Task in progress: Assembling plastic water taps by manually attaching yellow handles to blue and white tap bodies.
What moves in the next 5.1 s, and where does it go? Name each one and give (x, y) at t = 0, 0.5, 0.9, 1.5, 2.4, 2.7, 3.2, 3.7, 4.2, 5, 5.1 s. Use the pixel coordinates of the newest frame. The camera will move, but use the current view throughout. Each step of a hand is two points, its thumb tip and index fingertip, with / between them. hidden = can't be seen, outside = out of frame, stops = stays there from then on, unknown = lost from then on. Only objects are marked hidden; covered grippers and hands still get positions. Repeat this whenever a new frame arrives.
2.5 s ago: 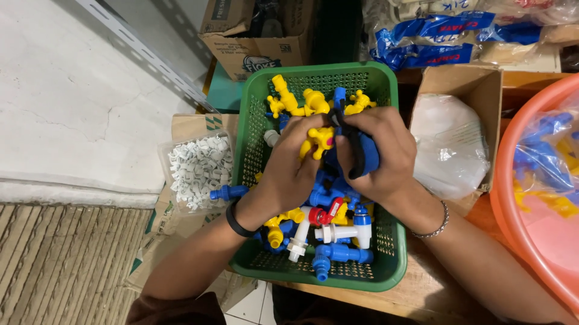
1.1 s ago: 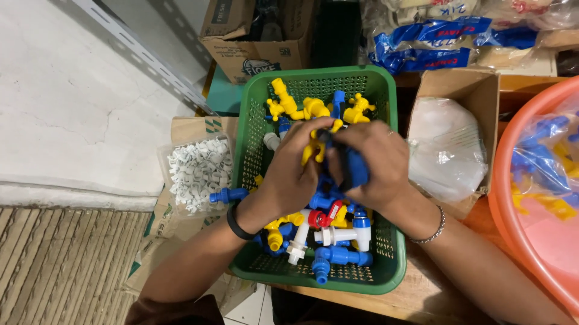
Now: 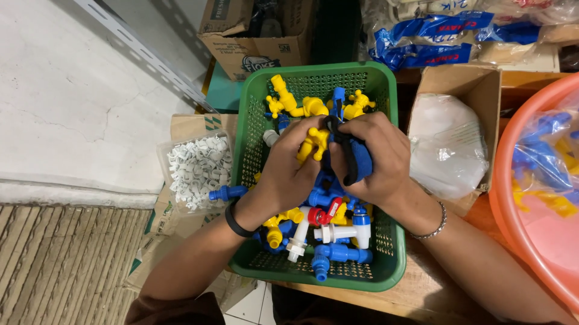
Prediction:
yellow plastic tap with cross handle: (314, 138) (315, 135) (315, 133) (314, 133) (318, 137) (313, 127) (316, 127) (309, 114) (316, 128) stops
blue cloth with black trim: (354, 157) (342, 172) (342, 173) (352, 152) (359, 147) (335, 177) (361, 141) (366, 160) (341, 167) (345, 170) (354, 169)
left hand: (307, 152)/(331, 116) (308, 147)/(327, 119) (308, 145)/(329, 120) (309, 143)/(324, 96) (311, 141)/(330, 100) (308, 143)/(327, 99) (316, 153)/(312, 101) (317, 143)/(290, 98) (319, 152)/(323, 120) (314, 153)/(330, 115) (311, 156)/(323, 121)
right hand: (333, 140)/(339, 129) (317, 167)/(321, 145) (320, 160)/(323, 147) (337, 134)/(338, 124) (346, 127)/(345, 112) (320, 157)/(316, 150) (349, 121)/(352, 109) (344, 142)/(352, 130) (316, 156)/(319, 138) (321, 154)/(323, 142) (332, 151)/(334, 139)

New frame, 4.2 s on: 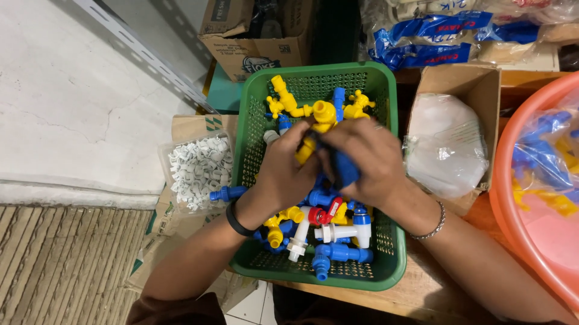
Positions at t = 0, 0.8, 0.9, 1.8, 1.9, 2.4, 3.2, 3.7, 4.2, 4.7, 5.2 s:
yellow plastic tap with cross handle: (317, 128) (320, 126) (319, 126) (318, 134) (322, 142) (321, 142) (325, 134) (319, 137) (324, 136) (317, 129) (316, 126)
blue cloth with black trim: (342, 166) (346, 170) (355, 168) (361, 156) (365, 151) (362, 141) (358, 140) (361, 136) (364, 134) (361, 141) (350, 158)
left hand: (320, 151)/(324, 120) (315, 153)/(330, 115) (311, 155)/(324, 121) (322, 148)/(333, 127) (328, 150)/(337, 123) (327, 148)/(334, 135) (312, 144)/(330, 125) (316, 141)/(332, 115) (329, 144)/(335, 129) (320, 140)/(323, 124) (316, 145)/(321, 110)
right hand: (317, 155)/(320, 138) (322, 153)/(324, 141) (332, 151)/(334, 138) (343, 135)/(348, 122) (350, 130)/(353, 114) (347, 123)/(348, 113) (351, 118)/(347, 113) (362, 117)/(357, 108) (352, 113)/(352, 104) (341, 125)/(346, 120) (325, 143)/(329, 130)

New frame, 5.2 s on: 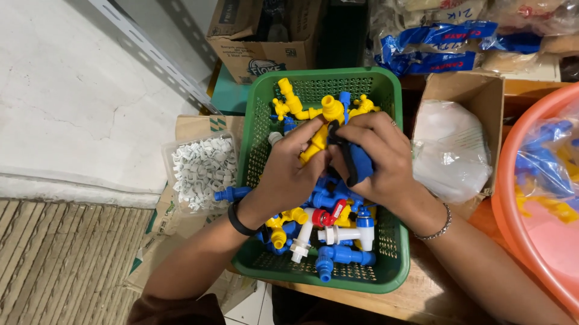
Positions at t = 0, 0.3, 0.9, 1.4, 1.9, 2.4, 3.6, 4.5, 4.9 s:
yellow plastic tap with cross handle: (322, 129) (328, 129) (327, 111) (301, 107) (286, 101) (398, 135) (414, 149) (410, 139) (404, 138)
blue cloth with black trim: (355, 162) (348, 168) (354, 151) (349, 150) (321, 158) (349, 177) stops
clear plastic bag: hidden hidden hidden hidden hidden (454, 137) (454, 137) (453, 150) (456, 158)
left hand: (322, 147)/(327, 113) (320, 147)/(333, 114) (309, 134)/(318, 103) (287, 123)/(295, 99) (297, 119)/(280, 90) (404, 153)/(401, 129) (431, 169)/(438, 143) (431, 157)/(426, 129) (429, 158)/(423, 121)
right hand: (332, 145)/(336, 133) (324, 152)/(326, 141) (338, 134)/(341, 122) (331, 135)/(333, 124) (323, 176)/(331, 119) (430, 183)/(429, 178) (448, 154)/(450, 155) (443, 152)/(445, 155) (444, 148)/(455, 141)

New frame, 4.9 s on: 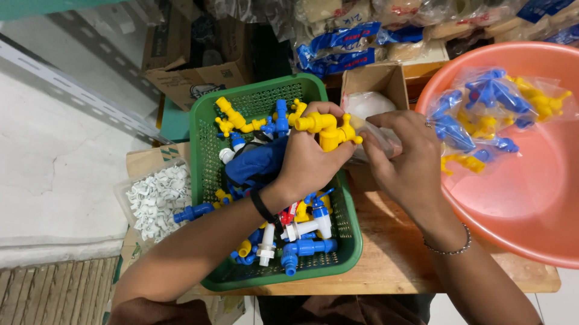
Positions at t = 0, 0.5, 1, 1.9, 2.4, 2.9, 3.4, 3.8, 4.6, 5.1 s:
yellow plastic tap with cross handle: (329, 130) (274, 121) (272, 153) (289, 110) (295, 104) (278, 102) (253, 119) (263, 142) (311, 112) (345, 79)
clear plastic bag: (373, 138) (343, 124) (304, 123) (320, 113) (328, 115) (316, 144) (314, 129) (296, 149) (294, 155) (283, 149)
clear plastic bag: hidden hidden (321, 153) (365, 167) (364, 154) (362, 116) (361, 111) (361, 111) hidden hidden
left hand: (353, 143)/(341, 113) (311, 135)/(300, 96) (303, 170)/(295, 132) (318, 127)/(313, 92) (330, 120)/(321, 90) (309, 108)/(307, 91) (277, 123)/(274, 109) (286, 158)/(291, 122) (291, 122)/(298, 119) (287, 125)/(275, 96)
right hand: (364, 132)/(370, 125) (350, 100)/(351, 118) (314, 89)/(330, 128) (361, 113)/(368, 111) (362, 103)/(366, 108) (353, 174)/(316, 111) (325, 133)/(324, 136) (300, 139)/(302, 153) (317, 103)/(316, 92) (363, 70)/(366, 69)

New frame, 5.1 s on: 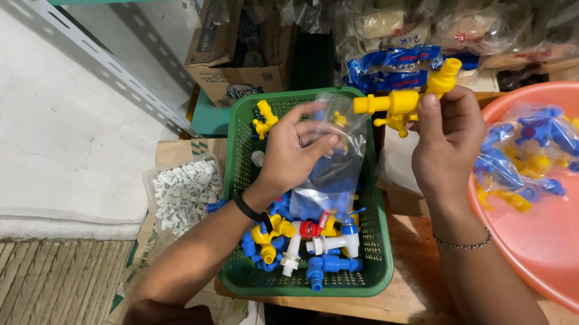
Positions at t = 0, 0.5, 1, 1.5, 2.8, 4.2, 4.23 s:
yellow plastic tap with cross handle: (405, 101) (410, 102) (403, 111) (399, 115) (350, 138) (328, 119) (328, 119)
clear plastic bag: (329, 162) (329, 167) (331, 171) (331, 169) (329, 184) stops
left hand: (337, 138)/(327, 107) (340, 146)/(337, 129) (343, 153)/(336, 131) (342, 151)/(334, 128) (354, 167)/(355, 137) (338, 140)/(337, 125) (337, 140)/(336, 125)
right hand: (429, 95)/(430, 94) (435, 103)/(444, 85) (427, 107)/(433, 92) (420, 105)/(425, 95) (359, 136)/(371, 119) (357, 147)/(358, 136) (357, 146)/(360, 137)

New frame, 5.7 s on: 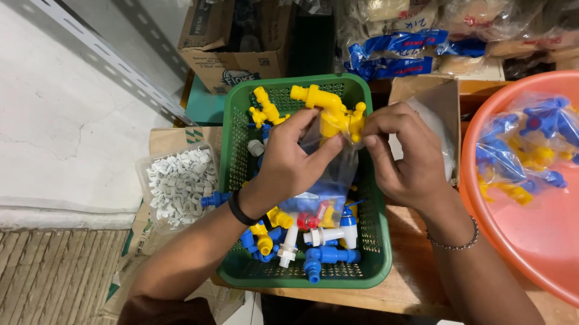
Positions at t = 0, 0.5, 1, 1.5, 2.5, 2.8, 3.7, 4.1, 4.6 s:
yellow plastic tap with cross handle: (332, 113) (328, 109) (331, 121) (332, 131) (324, 145) (322, 143) (319, 131) (323, 115) (338, 123)
clear plastic bag: (324, 173) (323, 173) (340, 165) (339, 170) (342, 173) (341, 171) (334, 160) (337, 161) (335, 166)
left hand: (344, 138)/(340, 122) (338, 129)/(338, 110) (342, 137)/(333, 109) (342, 143)/(346, 118) (332, 155)/(344, 149) (330, 159)/(341, 155) (331, 148)/(338, 141) (340, 125)/(336, 103) (353, 145)/(355, 129)
right hand: (368, 136)/(369, 132) (355, 137)/(362, 139) (374, 130)/(377, 128) (370, 123)/(367, 133) (360, 125)/(358, 132) (352, 125)/(351, 132) (360, 121)/(359, 129) (336, 143)/(346, 101) (359, 127)/(365, 86)

